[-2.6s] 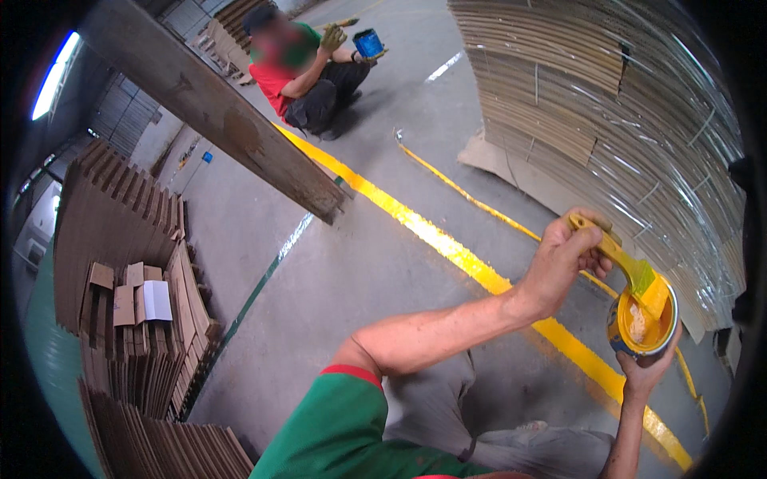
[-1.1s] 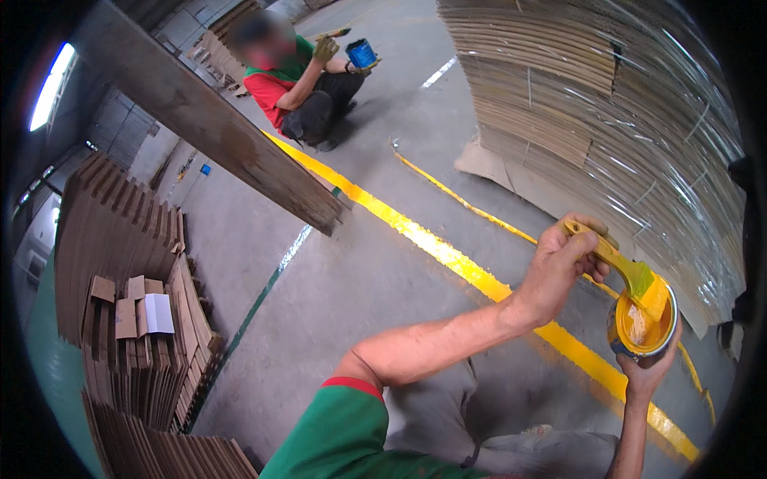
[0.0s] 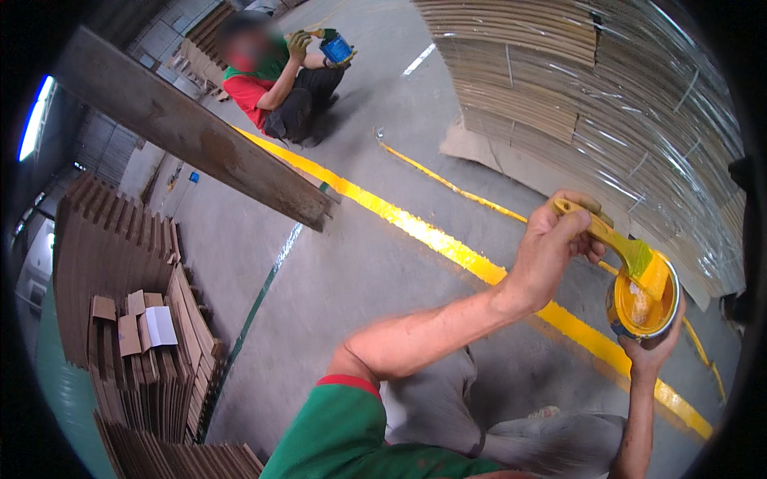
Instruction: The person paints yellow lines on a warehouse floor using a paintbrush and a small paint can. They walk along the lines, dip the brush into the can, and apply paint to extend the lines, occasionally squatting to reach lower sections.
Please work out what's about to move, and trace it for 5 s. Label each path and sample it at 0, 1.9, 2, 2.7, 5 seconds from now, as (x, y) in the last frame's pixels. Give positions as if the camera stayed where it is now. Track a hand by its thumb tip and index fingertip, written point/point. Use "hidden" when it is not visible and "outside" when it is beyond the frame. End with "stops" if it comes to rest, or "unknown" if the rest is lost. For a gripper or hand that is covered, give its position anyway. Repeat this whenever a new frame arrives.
yellow paintbrush: (618, 243) (619, 245) (619, 245) (550, 200) (594, 215)
small blue can of yellow paint: (644, 299) (643, 301) (643, 302) (615, 271) (729, 333)
left hand: (583, 211)/(594, 206) (583, 212)/(596, 208) (583, 212)/(596, 208) (505, 164)/(523, 170) (553, 186)/(563, 184)
right hand: (625, 334)/(672, 281) (624, 335)/(673, 282) (624, 335)/(673, 283) (584, 306)/(649, 255) unknown

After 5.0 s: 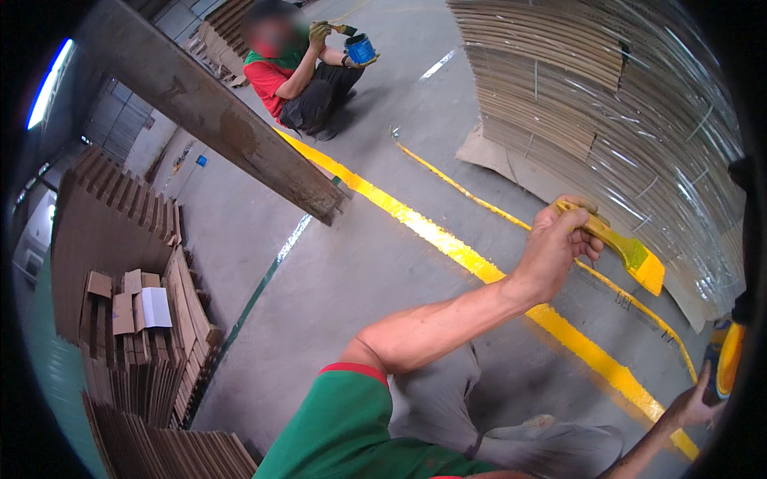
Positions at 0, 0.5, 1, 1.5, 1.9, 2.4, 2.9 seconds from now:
small blue can of yellow paint: (723, 360) (691, 319) stops

